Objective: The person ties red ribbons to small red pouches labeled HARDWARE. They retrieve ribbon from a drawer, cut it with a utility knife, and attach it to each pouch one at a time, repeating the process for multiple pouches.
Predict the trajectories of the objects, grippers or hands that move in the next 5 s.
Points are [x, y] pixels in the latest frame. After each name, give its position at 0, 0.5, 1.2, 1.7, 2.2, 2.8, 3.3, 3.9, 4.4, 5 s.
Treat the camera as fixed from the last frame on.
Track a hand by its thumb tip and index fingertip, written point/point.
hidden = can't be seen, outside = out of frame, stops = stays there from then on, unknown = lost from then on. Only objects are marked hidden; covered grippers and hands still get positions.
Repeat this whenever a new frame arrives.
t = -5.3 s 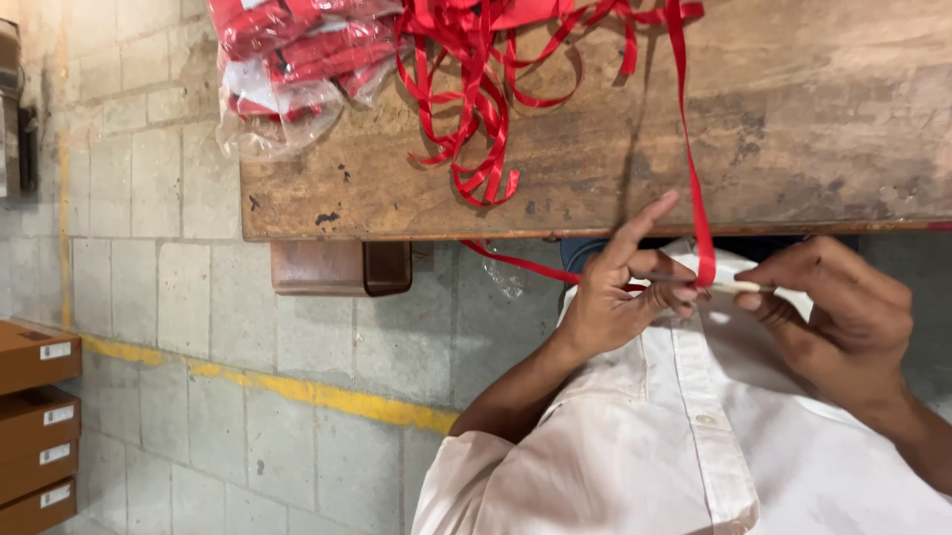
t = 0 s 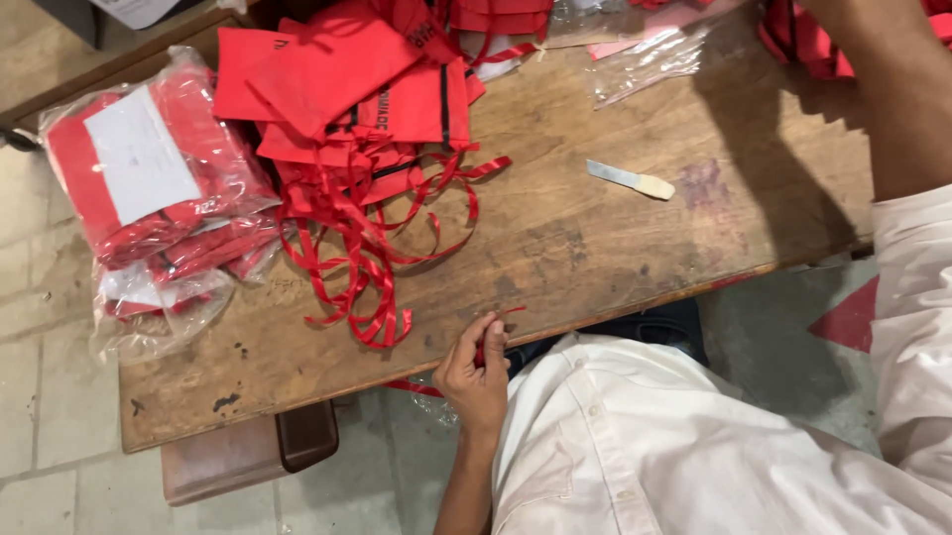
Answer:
red HARDWARE pouch: hidden [501, 180] [512, 209] [529, 189] [508, 196] [529, 192] [544, 189] [542, 188] [534, 194] [532, 196]
long red satin ribbon: [491, 330] [524, 345] [547, 310] [530, 266] [533, 312] [547, 304] [561, 301] [606, 307] [592, 302] [589, 296]
left hand: [497, 325]/[491, 313] [533, 335]/[536, 325] [517, 290]/[506, 270] [546, 261]/[523, 231] [533, 268]/[543, 245] [550, 255]/[562, 240] [563, 259]/[569, 241] [561, 254]/[561, 233] [557, 259]/[559, 238] [557, 265]/[558, 246]

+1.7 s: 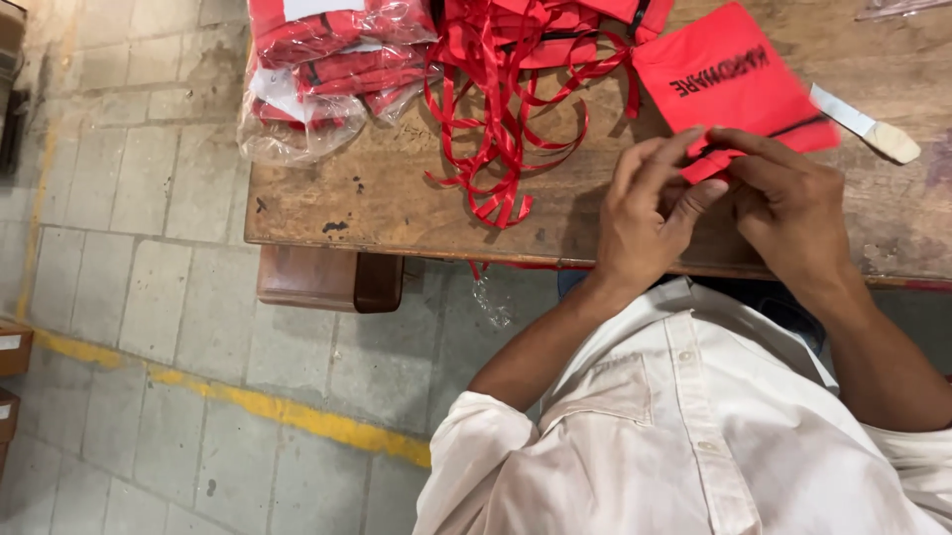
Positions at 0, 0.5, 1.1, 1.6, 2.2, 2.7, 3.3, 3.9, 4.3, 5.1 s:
red HARDWARE pouch: [732, 86] [692, 93] [725, 92] [747, 93] [742, 93] [727, 98] [722, 101] [723, 101] [723, 98] [743, 104]
long red satin ribbon: [684, 186] [658, 241] [687, 234] [704, 236] [759, 260] [739, 250] [738, 242] [735, 240] [730, 244] [736, 248]
left hand: [716, 182]/[703, 136] [689, 188]/[710, 166] [717, 179]/[736, 167] [733, 188]/[747, 169] [728, 183]/[738, 158] [720, 188]/[733, 163] [716, 195]/[728, 172] [720, 199]/[732, 178] [721, 186]/[726, 173] [720, 197]/[733, 171]
right hand: [746, 185]/[728, 170] [726, 184]/[718, 174] [755, 181]/[747, 170] [755, 180]/[753, 173] [773, 223]/[752, 239] [750, 207]/[756, 232] [750, 205]/[764, 225] [745, 199]/[756, 222] [753, 212]/[743, 217] [769, 207]/[752, 217]

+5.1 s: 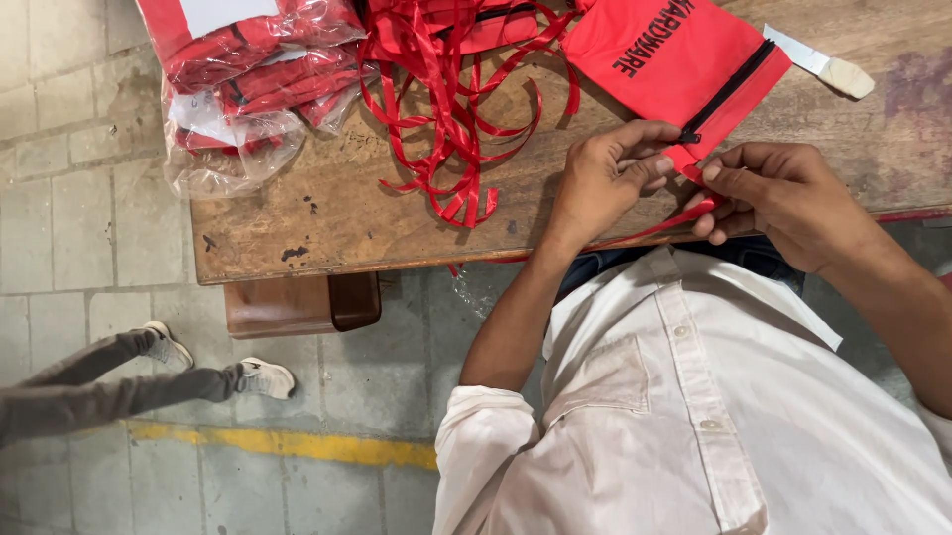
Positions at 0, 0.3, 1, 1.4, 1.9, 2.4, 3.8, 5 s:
red HARDWARE pouch: [677, 62] [684, 59] [692, 51] [692, 50] [692, 48] [686, 47] [662, 51] [655, 164]
long red satin ribbon: [690, 213] [693, 209] [683, 203] [684, 201] [685, 196] [669, 166] [665, 165] [634, 183]
left hand: [668, 162]/[676, 133] [665, 165]/[672, 141] [684, 136]/[685, 134] [676, 152]/[693, 126] [683, 136]/[675, 126] [661, 135]/[651, 117] [672, 192]/[657, 170] [619, 212]/[635, 184]
right hand: [717, 166]/[702, 178] [717, 164]/[699, 173] [714, 156]/[712, 149] [713, 153]/[708, 148] [714, 152]/[717, 142] [694, 165]/[701, 117] [681, 136]/[672, 127] [693, 212]/[649, 214]

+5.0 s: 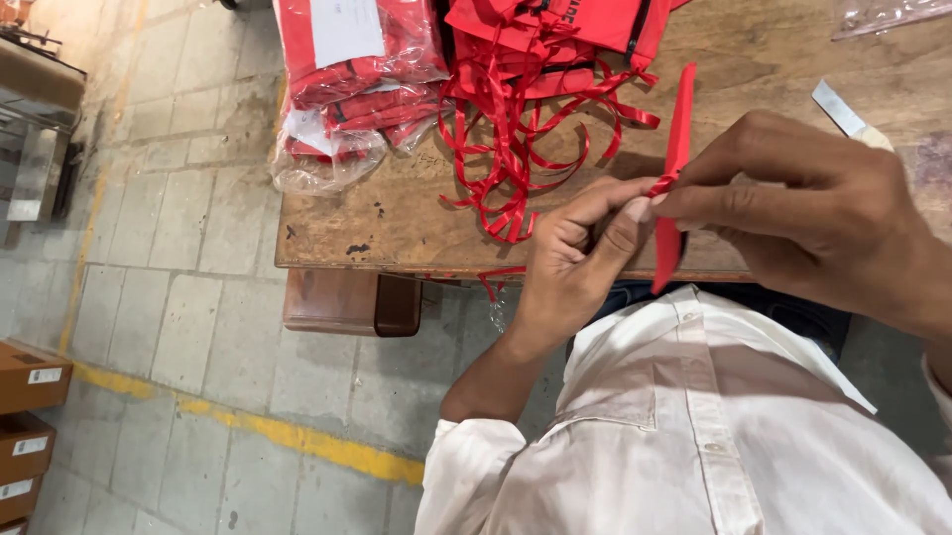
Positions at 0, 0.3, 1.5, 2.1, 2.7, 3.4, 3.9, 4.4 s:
red HARDWARE pouch: [674, 175] [676, 286] [680, 246] [695, 250] [671, 251] [648, 262] [651, 267] [683, 271]
long red satin ribbon: [656, 189] [622, 224] [673, 190] [684, 177] [672, 190] [666, 211] [675, 210] [673, 232]
left hand: [643, 214]/[659, 196] [667, 230]/[667, 224] [660, 196]/[660, 196] [669, 192]/[680, 187] [635, 192]/[660, 189] [638, 232]/[633, 208] [645, 225]/[669, 221] [678, 249]/[670, 238]
right hand: [701, 216]/[662, 206] [682, 183]/[641, 171] [666, 218]/[659, 179] [695, 182]/[703, 161] [697, 223]/[680, 214] [745, 187]/[733, 182] [684, 242]/[660, 239] [688, 222]/[680, 203]

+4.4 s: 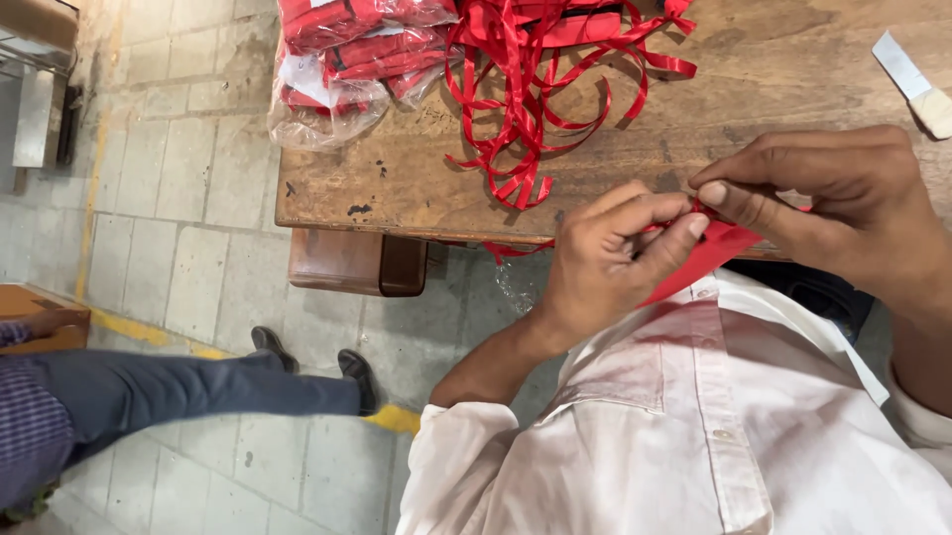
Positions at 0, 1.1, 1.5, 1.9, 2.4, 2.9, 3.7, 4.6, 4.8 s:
utility knife with cream handle: [913, 85] [913, 85] [913, 85] [913, 85] [913, 85] [913, 85] outside [793, 259] [727, 289]
red HARDWARE pouch: [705, 253] [703, 258] [724, 242] [725, 246] [786, 151] [951, 42] [893, 48] hidden hidden
long red satin ribbon: [696, 208] [704, 216] [710, 204] [716, 210] [718, 200] [708, 187] [726, 229] [704, 235] [733, 246]
left hand: [701, 227]/[692, 213] [694, 216]/[686, 206] [683, 210]/[704, 206] [689, 221]/[698, 206] [687, 224]/[699, 208] [675, 252]/[674, 241] [686, 291]/[694, 281] [657, 279]/[667, 272] [680, 289]/[673, 276]
right hand: [715, 197]/[706, 174] [704, 238]/[690, 217] [705, 229]/[722, 181] [779, 179]/[781, 186] [900, 96]/[889, 68] outside outside [826, 291]/[819, 272] [753, 313]/[749, 284]

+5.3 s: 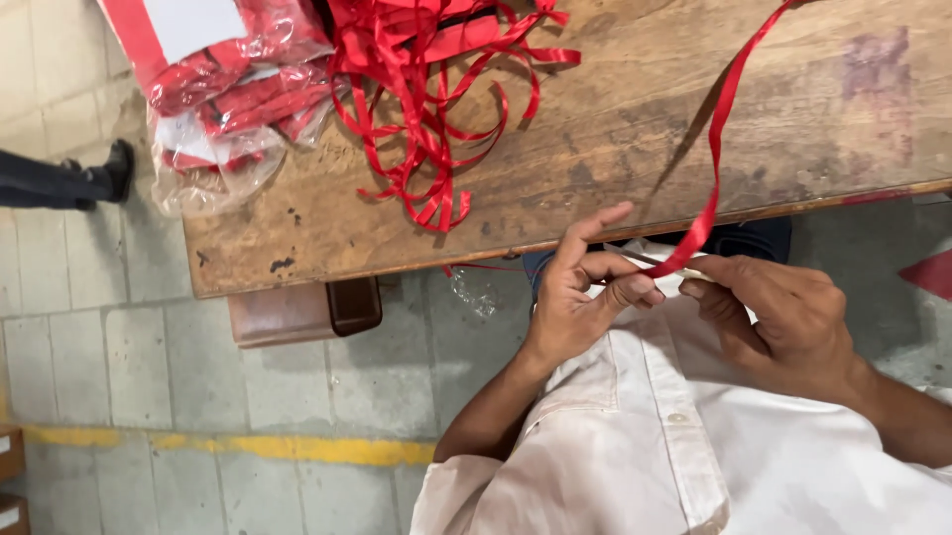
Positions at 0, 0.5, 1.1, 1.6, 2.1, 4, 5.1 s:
utility knife with cream handle: [681, 270] [694, 287] [907, 164] [875, 45] stops
long red satin ribbon: [696, 235] [710, 277] [655, 214] [417, 231] [434, 234] [574, 213] [663, 181]
red HARDWARE pouch: hidden hidden hidden hidden hidden outside [631, 56]
left hand: [645, 282]/[623, 208] [688, 293]/[725, 260] [645, 222]/[653, 206] [432, 240]/[364, 216] [427, 235]/[381, 214] [566, 228]/[563, 214] [638, 187]/[639, 169]
right hand: [702, 289]/[698, 262] [722, 315]/[724, 280] [909, 214]/[893, 210] [856, 8]/outside unknown

